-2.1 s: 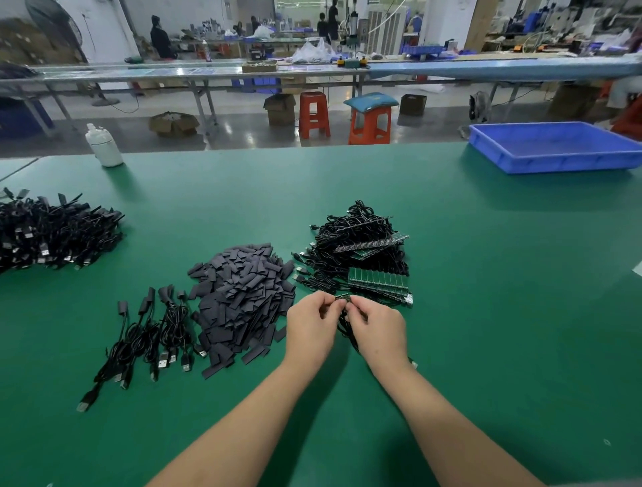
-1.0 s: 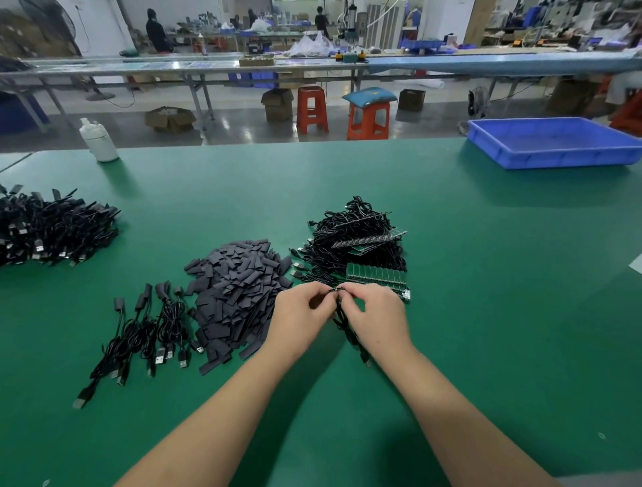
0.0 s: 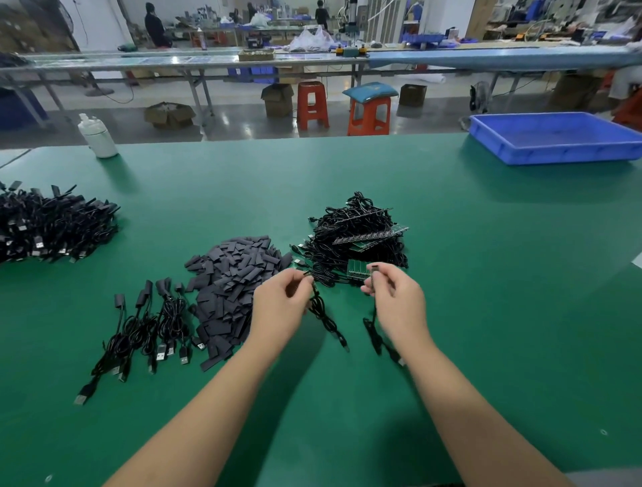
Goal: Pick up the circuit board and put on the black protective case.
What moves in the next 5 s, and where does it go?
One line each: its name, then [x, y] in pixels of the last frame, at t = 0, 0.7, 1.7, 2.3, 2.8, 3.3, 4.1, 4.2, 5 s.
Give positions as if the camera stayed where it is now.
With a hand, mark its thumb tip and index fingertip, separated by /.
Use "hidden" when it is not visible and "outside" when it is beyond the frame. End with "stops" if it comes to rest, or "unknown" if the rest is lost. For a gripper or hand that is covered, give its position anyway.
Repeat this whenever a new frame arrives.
black USB cable with circuit board: [322, 311] [337, 338] [347, 358] [348, 366] [350, 367] [350, 369] [352, 370] stops
black USB cable with circuit board: [376, 333] [394, 334] stops
bunch of cased USB cables: [142, 332] [142, 332] [106, 333] [115, 329] stops
left hand: [310, 277]/[313, 289] [313, 287]/[314, 284] [158, 320]/[148, 292] [198, 320]/[191, 317] [227, 299]/[236, 297] [297, 345]/[301, 332] [301, 344]/[308, 336] [300, 343]/[307, 336] [307, 352]/[316, 342]
right hand: [377, 275]/[366, 269] [327, 305]/[312, 317] [331, 338]/[326, 346] [329, 347]/[325, 341] [329, 348]/[325, 340] [329, 351]/[323, 347] [327, 348]/[322, 352] [327, 349]/[321, 352] [328, 352]/[322, 358]

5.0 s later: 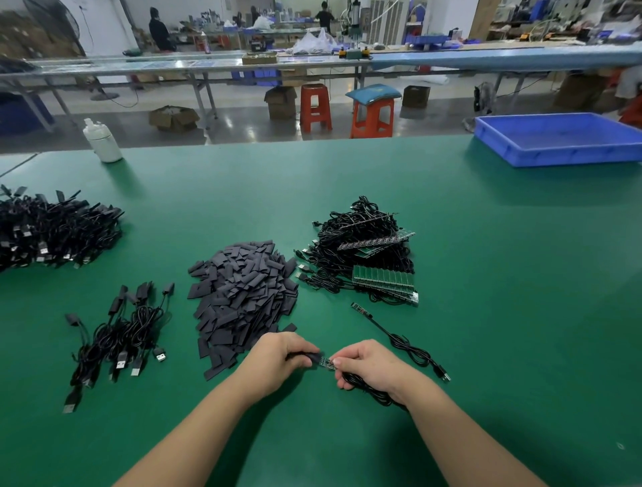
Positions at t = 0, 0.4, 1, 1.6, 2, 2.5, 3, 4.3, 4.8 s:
black USB cable with circuit board: [359, 383] [358, 383] [358, 384] [357, 382] [358, 382] [358, 383] [363, 383] [166, 328] [166, 328]
black USB cable with circuit board: [401, 342] [401, 342] [401, 342] [401, 342] [401, 342] [401, 342] [401, 342] [409, 356] [404, 360]
black protective case: [312, 357] [314, 359] [322, 361] [326, 360] [326, 358] [329, 359] [338, 334] [179, 301] [179, 301]
left hand: [312, 361]/[321, 351] [312, 361]/[322, 351] [325, 359]/[332, 353] [328, 360]/[335, 357] [326, 354]/[333, 349] [331, 359]/[334, 353] [331, 346]/[323, 313] [233, 320]/[240, 312] [291, 330]/[287, 327]
right hand: [334, 361]/[328, 366] [334, 360]/[329, 367] [332, 363]/[328, 369] [332, 362]/[327, 370] [333, 361]/[327, 363] [334, 362]/[328, 362] [337, 350]/[332, 348] [355, 337]/[350, 333] [349, 341]/[339, 345]

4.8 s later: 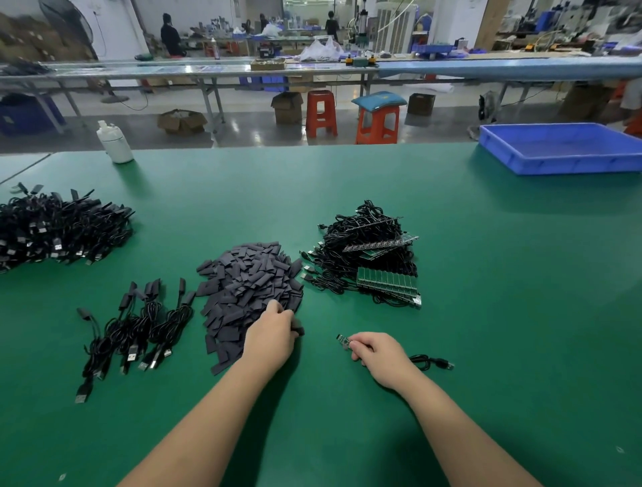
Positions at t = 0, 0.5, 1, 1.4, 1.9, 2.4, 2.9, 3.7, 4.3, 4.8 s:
black protective case: [297, 327] [329, 344] [329, 346] [333, 348] [337, 349] [346, 355] [342, 350] [345, 352] [347, 346] [349, 331]
left hand: [296, 328]/[292, 326] [330, 347]/[334, 334] [328, 342]/[332, 336] [331, 345]/[337, 338] [334, 348]/[340, 342] [346, 358]/[346, 354] [340, 349]/[344, 345] [345, 353]/[348, 347] [345, 351]/[346, 330] [341, 332]/[343, 318]
right hand: [352, 340]/[343, 344] [351, 344]/[342, 346] [350, 344]/[342, 347] [350, 347]/[343, 350] [350, 350]/[342, 352] [350, 355]/[346, 326] [350, 347]/[350, 364] [349, 351]/[344, 366] [353, 346]/[345, 358] [359, 338]/[343, 336]

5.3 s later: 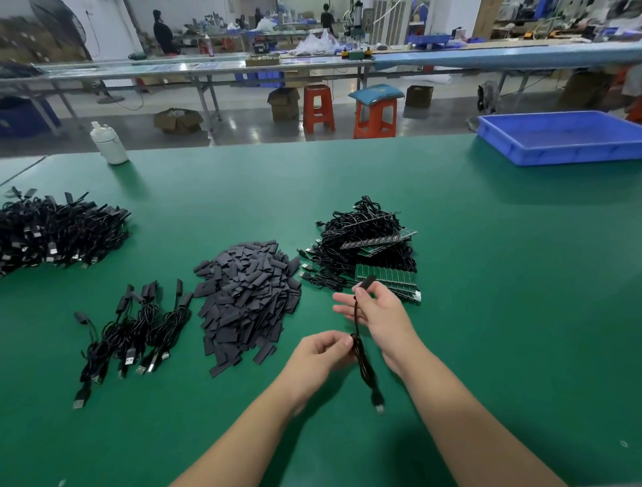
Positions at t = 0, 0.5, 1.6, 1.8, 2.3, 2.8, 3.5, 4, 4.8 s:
black USB cable with circuit board: [361, 353] [291, 346] [152, 328] hidden hidden hidden hidden hidden hidden
black protective case: [366, 283] [322, 282] [173, 299] [157, 298] stops
bunch of cased USB cables: [128, 334] [128, 334] [119, 334] [97, 333] [107, 328] stops
green circuit board panel with cables: [366, 221] [366, 221] [366, 221] [366, 221] [366, 221] [373, 219] [361, 104] [387, 258] [363, 252]
left hand: [352, 339]/[359, 346] [295, 322]/[304, 331] [169, 322]/[162, 308] [149, 321]/[143, 307] [270, 262]/[278, 247] [363, 221]/[359, 219] [339, 109]/[339, 117] [373, 258]/[374, 256] [347, 257]/[347, 236]
right hand: [356, 288]/[352, 294] [321, 295]/[322, 291] [366, 344]/[372, 320] [366, 343]/[372, 319] [367, 342]/[372, 319] [365, 342]/[369, 320] [364, 342]/[370, 320] [368, 345]/[374, 327] [362, 364]/[377, 347]

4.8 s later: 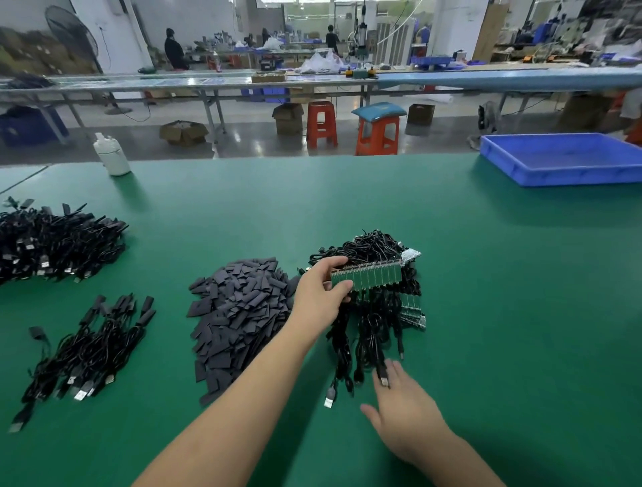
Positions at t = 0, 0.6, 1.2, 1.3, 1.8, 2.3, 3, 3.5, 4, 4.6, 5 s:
green circuit board panel with cables: [366, 276] [380, 290] [388, 295] [387, 294] [395, 292] [394, 289] [393, 286] [407, 282] [408, 280] [417, 279] [426, 275]
black USB cable with circuit board: hidden hidden hidden hidden [364, 315] [363, 324] [369, 310] [370, 295] [366, 317] [362, 331] [360, 327]
left hand: [349, 281]/[349, 259] [367, 292]/[369, 265] [367, 290]/[368, 307] [369, 289]/[369, 306] [354, 308]/[355, 314] [361, 299]/[364, 306] [361, 300]/[361, 293] [342, 319]/[360, 286] [352, 311]/[361, 273] [345, 297]/[346, 298] [356, 289]/[351, 297]
right hand: [363, 398]/[379, 377] [368, 277]/[366, 272] [371, 276]/[368, 282] [371, 276]/[369, 282] [382, 270]/[381, 277] [378, 268]/[378, 278] [378, 263]/[377, 274] [397, 252]/[392, 262] [397, 253]/[393, 263] [398, 258]/[393, 268] [381, 270]/[380, 249]

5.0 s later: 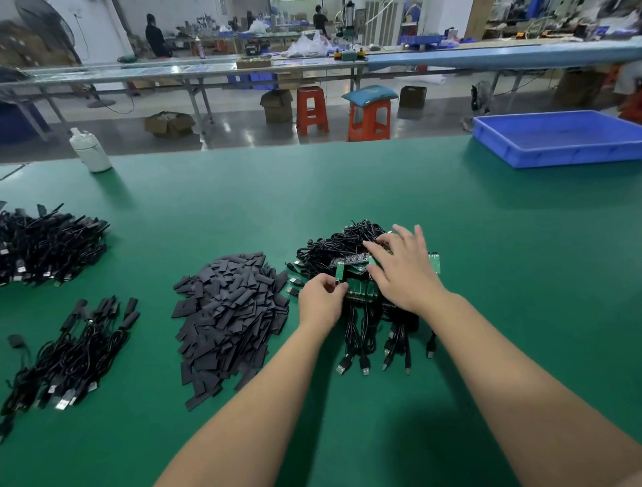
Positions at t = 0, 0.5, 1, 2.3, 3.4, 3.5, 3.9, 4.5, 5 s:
black USB cable with circuit board: [349, 321] [329, 309] [358, 320] [344, 381] [352, 387] [361, 398] [371, 404] [371, 416] [374, 417]
black protective case: hidden hidden hidden [257, 358] [288, 361] [290, 364] [294, 367] [300, 371] [301, 374]
left hand: [344, 282]/[340, 290] [333, 276]/[328, 280] [359, 299]/[353, 302] [259, 359]/[248, 354] [291, 368]/[294, 346] [291, 368]/[294, 348] [296, 374]/[300, 359] [300, 376]/[305, 364] [307, 378]/[311, 361]
right hand: [368, 262]/[367, 240] [363, 280]/[367, 246] [375, 274]/[354, 275] [320, 354]/[309, 350] [318, 358]/[304, 351] [315, 357]/[301, 357] [328, 362]/[320, 359] [324, 368]/[315, 365] [325, 373]/[315, 370]

